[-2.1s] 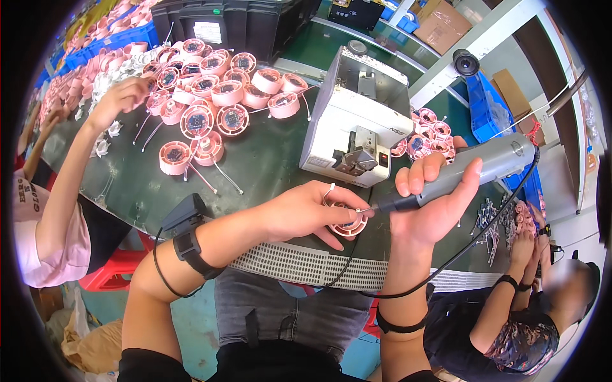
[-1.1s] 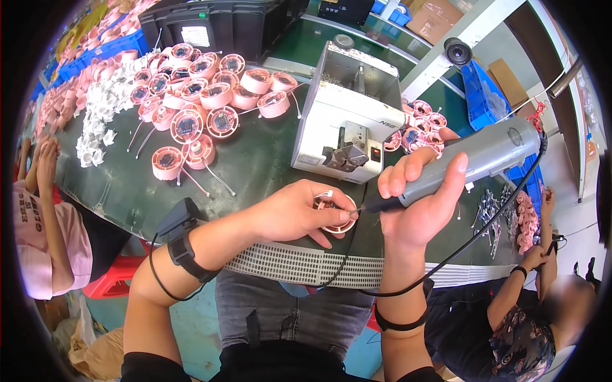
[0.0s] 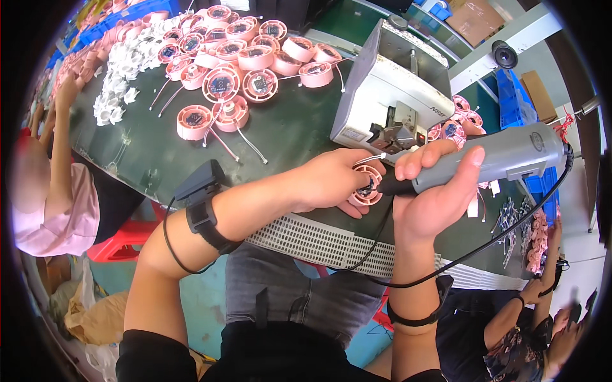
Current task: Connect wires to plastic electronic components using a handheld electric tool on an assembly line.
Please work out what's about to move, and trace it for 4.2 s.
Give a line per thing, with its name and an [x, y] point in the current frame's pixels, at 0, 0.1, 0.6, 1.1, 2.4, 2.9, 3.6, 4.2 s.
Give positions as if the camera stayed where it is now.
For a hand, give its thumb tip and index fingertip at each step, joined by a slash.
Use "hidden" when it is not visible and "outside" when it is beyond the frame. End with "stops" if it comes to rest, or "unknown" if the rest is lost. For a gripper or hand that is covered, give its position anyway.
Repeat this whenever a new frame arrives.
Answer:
gray electric screwdriver: [483, 160] [481, 158] [481, 160] [483, 164] [475, 147] stops
pink round wired housing: hidden hidden hidden hidden [407, 201] [385, 219] [398, 228] [395, 213]
left hand: [373, 175]/[381, 176] [373, 175]/[381, 176] [372, 174]/[381, 176] [374, 174]/[382, 178] [390, 182]/[390, 175] [366, 232]/[388, 228] [382, 244]/[401, 244] [378, 223]/[401, 222]
right hand: [484, 154]/[460, 126] [483, 152]/[452, 133] [478, 153]/[453, 128] [461, 153]/[453, 127] [399, 213]/[422, 200] [410, 211]/[410, 199] [388, 245]/[373, 240] [398, 214]/[389, 201]

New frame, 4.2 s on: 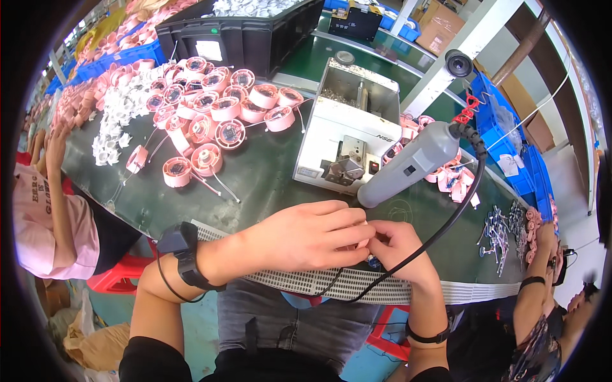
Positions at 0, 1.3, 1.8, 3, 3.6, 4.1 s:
gray electric screwdriver: [409, 165] [409, 165] [409, 165] [409, 165] [408, 157] [458, 129]
pink round wired housing: [362, 240] [348, 226] [351, 214] [373, 231] [349, 235] [342, 220]
left hand: [343, 251]/[364, 248] [349, 197]/[369, 211] [343, 206]/[365, 196] [363, 247]/[383, 206] [349, 235]/[361, 219] [344, 214]/[350, 208]
right hand: [369, 240]/[360, 229] [364, 244]/[371, 245] [372, 234]/[393, 217] [367, 240]/[391, 228] [386, 183]/[414, 164] [435, 108]/[431, 92]

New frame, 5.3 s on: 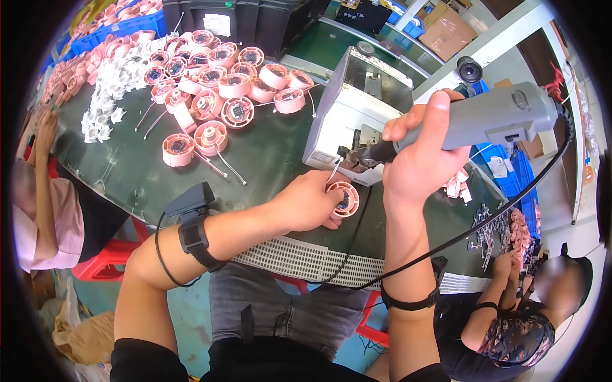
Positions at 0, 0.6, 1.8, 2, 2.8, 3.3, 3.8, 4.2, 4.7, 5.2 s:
gray electric screwdriver: [471, 122] [461, 167] [441, 163] stops
pink round wired housing: [341, 200] [341, 199] [228, 107] [197, 82] hidden hidden hidden hidden hidden hidden
pink round wired housing: hidden hidden hidden hidden [412, 235] [377, 232] [361, 212] [345, 201] [346, 209] [349, 206]
pink round wired housing: hidden hidden hidden [435, 175] [430, 211] stops
left hand: [344, 192]/[348, 190] [344, 191]/[348, 191] [246, 128]/[244, 121] [218, 114]/[211, 76] [357, 256]/[369, 226] [369, 256]/[396, 208] [341, 221]/[368, 221] [343, 202]/[364, 186] [345, 178]/[363, 190] [347, 179]/[366, 181]
right hand: [442, 96]/[438, 93] [429, 149]/[427, 127] [451, 148]/[459, 142] [436, 161]/[441, 161] [392, 246]/[421, 220] [384, 249]/[379, 210] [375, 213]/[365, 207] [379, 227]/[372, 233] [356, 225]/[359, 227] [386, 221]/[395, 211]

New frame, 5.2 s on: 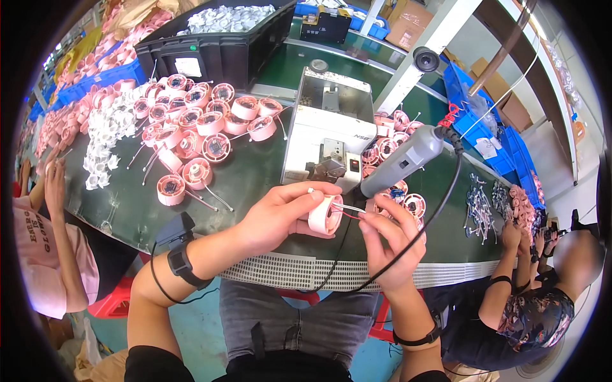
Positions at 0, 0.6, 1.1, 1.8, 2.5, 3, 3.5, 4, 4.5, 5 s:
gray electric screwdriver: [404, 160] [404, 160] [404, 160] [462, 152] [413, 108] [407, 134] [401, 155] [399, 145] stops
pink round wired housing: [325, 216] [334, 213] [331, 214] [319, 214] [317, 211] [318, 210] [317, 210] [213, 137] hidden hidden
pink round wired housing: [380, 205] [380, 205] [380, 205] [380, 205] hidden hidden hidden [379, 205] [334, 228] [316, 225]
pink round wired housing: [397, 190] [397, 190] [397, 190] hidden hidden hidden hidden [397, 193] [360, 247] [363, 238]
left hand: [318, 192]/[338, 190] [316, 206]/[342, 188] [328, 224]/[344, 181] [320, 209]/[328, 199] [317, 205]/[326, 200] [316, 202]/[328, 202] [318, 202]/[329, 201] [228, 165]/[223, 137] [329, 220]/[342, 214] [312, 234]/[335, 207]
right hand: [363, 224]/[368, 214] [343, 221]/[349, 209] [337, 216]/[352, 196] [438, 142]/[443, 111] [371, 106]/[376, 96] unknown

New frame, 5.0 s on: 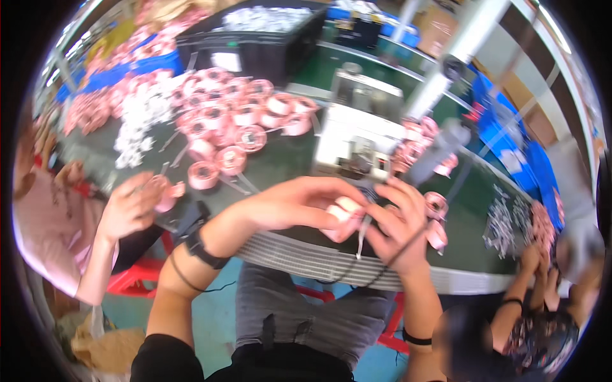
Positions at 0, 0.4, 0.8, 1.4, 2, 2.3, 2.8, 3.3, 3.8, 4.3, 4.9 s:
gray electric screwdriver: [435, 155] [435, 155] [435, 155] [435, 155] [435, 155] [435, 155] [435, 155] [454, 147] [447, 120] [445, 118] [442, 142]
pink round wired housing: [343, 219] [360, 200] [350, 201] [355, 202] [355, 190] [364, 196] [370, 203] [350, 210] stops
left hand: [339, 223]/[363, 202] [355, 185]/[379, 184] [344, 169]/[367, 184] [351, 177]/[368, 181] [346, 183]/[363, 173] [357, 197]/[371, 169] [364, 213]/[374, 171] [354, 206]/[361, 197] [351, 201]/[357, 198] stops
right hand: [362, 227]/[370, 207] [404, 195]/[397, 196] [372, 216]/[376, 219] [374, 207]/[380, 203] [386, 205]/[394, 187] [383, 217]/[390, 196] [370, 206]/[386, 192] [419, 153]/[443, 135] [416, 105]/[421, 95] [409, 108]/[411, 99] unknown

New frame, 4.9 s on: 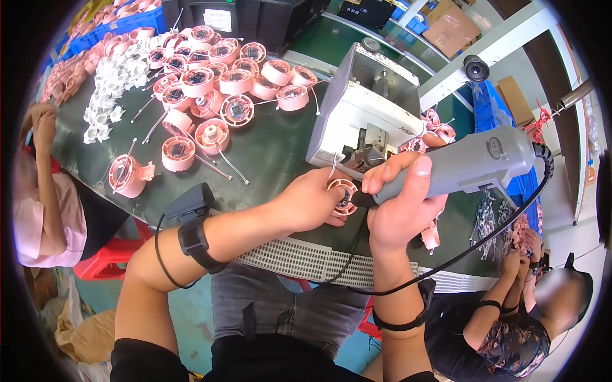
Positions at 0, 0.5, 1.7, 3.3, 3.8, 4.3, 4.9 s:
gray electric screwdriver: [466, 148] [456, 165] [442, 143] stops
pink round wired housing: [342, 197] [344, 198] [187, 81] hidden hidden hidden hidden
pink round wired housing: hidden hidden [383, 226] [344, 199] [354, 193] [365, 204] [361, 211]
left hand: [344, 189]/[350, 189] [344, 189]/[350, 191] [218, 99]/[191, 62] [347, 162]/[358, 189] [351, 169]/[366, 177] [358, 194]/[375, 182] [368, 210]/[376, 191]

